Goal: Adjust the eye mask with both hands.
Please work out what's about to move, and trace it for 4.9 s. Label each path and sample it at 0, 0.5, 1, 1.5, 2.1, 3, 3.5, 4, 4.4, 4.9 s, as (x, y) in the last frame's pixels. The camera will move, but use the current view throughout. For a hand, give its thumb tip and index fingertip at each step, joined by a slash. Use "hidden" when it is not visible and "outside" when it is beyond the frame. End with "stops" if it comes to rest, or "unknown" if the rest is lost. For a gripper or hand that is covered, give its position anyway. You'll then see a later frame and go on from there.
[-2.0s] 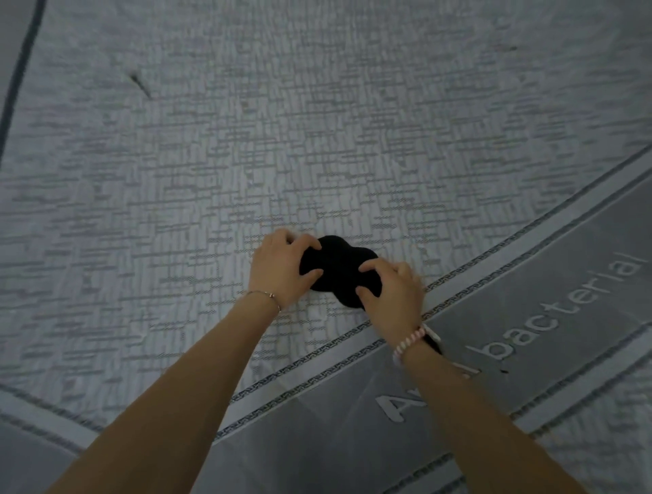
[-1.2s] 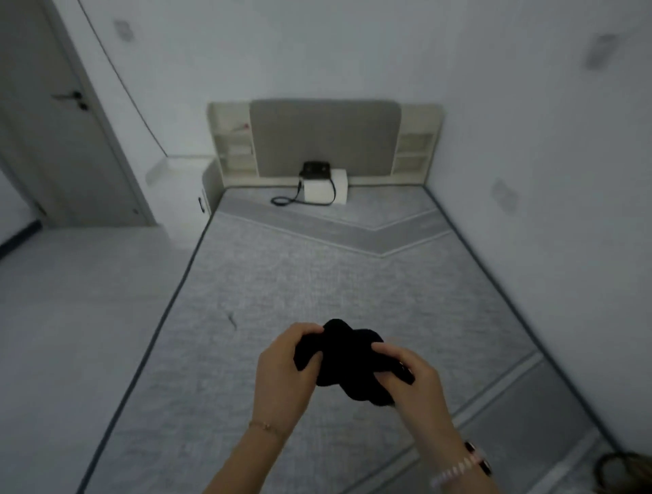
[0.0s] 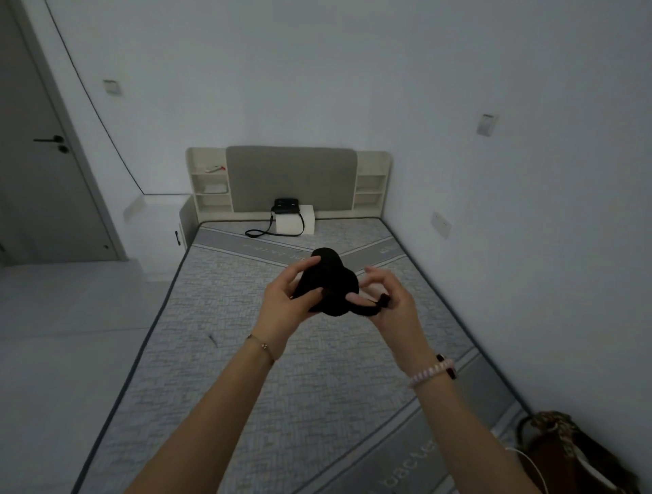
black eye mask: (328, 283) (321, 280) (339, 303) (362, 321) (346, 276) (270, 337) outside hidden hidden outside
left hand: (322, 294)/(320, 261) (314, 291)/(312, 258) (330, 309)/(339, 278) (349, 325)/(357, 284) (346, 290)/(333, 252) (259, 362)/(256, 316) outside unknown
right hand: (349, 297)/(360, 285) (414, 283)/(407, 257) (367, 303)/(379, 272) (356, 310)/(352, 293) (357, 299)/(362, 271) (286, 351)/(285, 317) outside/(29, 454) unknown

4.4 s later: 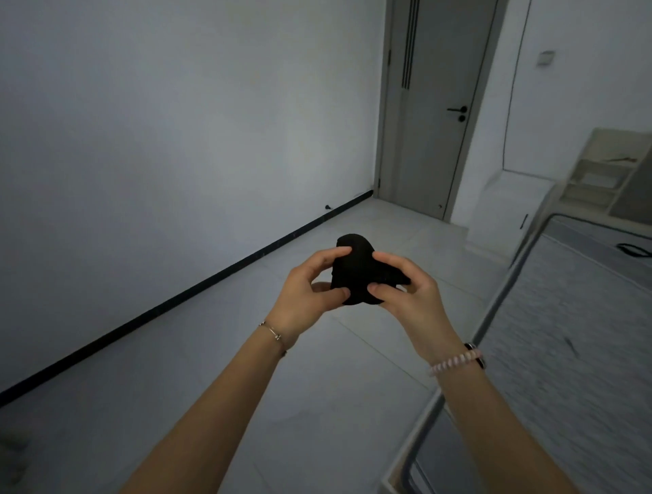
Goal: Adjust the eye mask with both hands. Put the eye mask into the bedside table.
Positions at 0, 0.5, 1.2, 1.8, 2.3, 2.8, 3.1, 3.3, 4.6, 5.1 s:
black eye mask: (360, 270) (370, 167) (449, 138) (521, 124) (555, 113) (589, 115) (608, 120) (616, 132) (617, 171) (601, 172)
left hand: (346, 292)/(349, 251) (358, 180)/(364, 155) (438, 145)/(448, 130) (510, 129)/(521, 116) (545, 118)/(556, 105) (580, 120)/(590, 108) (598, 124)/(609, 113) (606, 134)/(614, 128) (591, 176)/(592, 181) (590, 174)/(593, 176)
right hand: (371, 288)/(373, 256) (377, 179)/(380, 159) (452, 148)/(458, 133) (523, 131)/(530, 120) (556, 120)/(563, 110) (590, 120)/(596, 113) (608, 125)/(615, 118) (616, 135)/(623, 129) (616, 173)/(624, 170) (603, 173)/(607, 173)

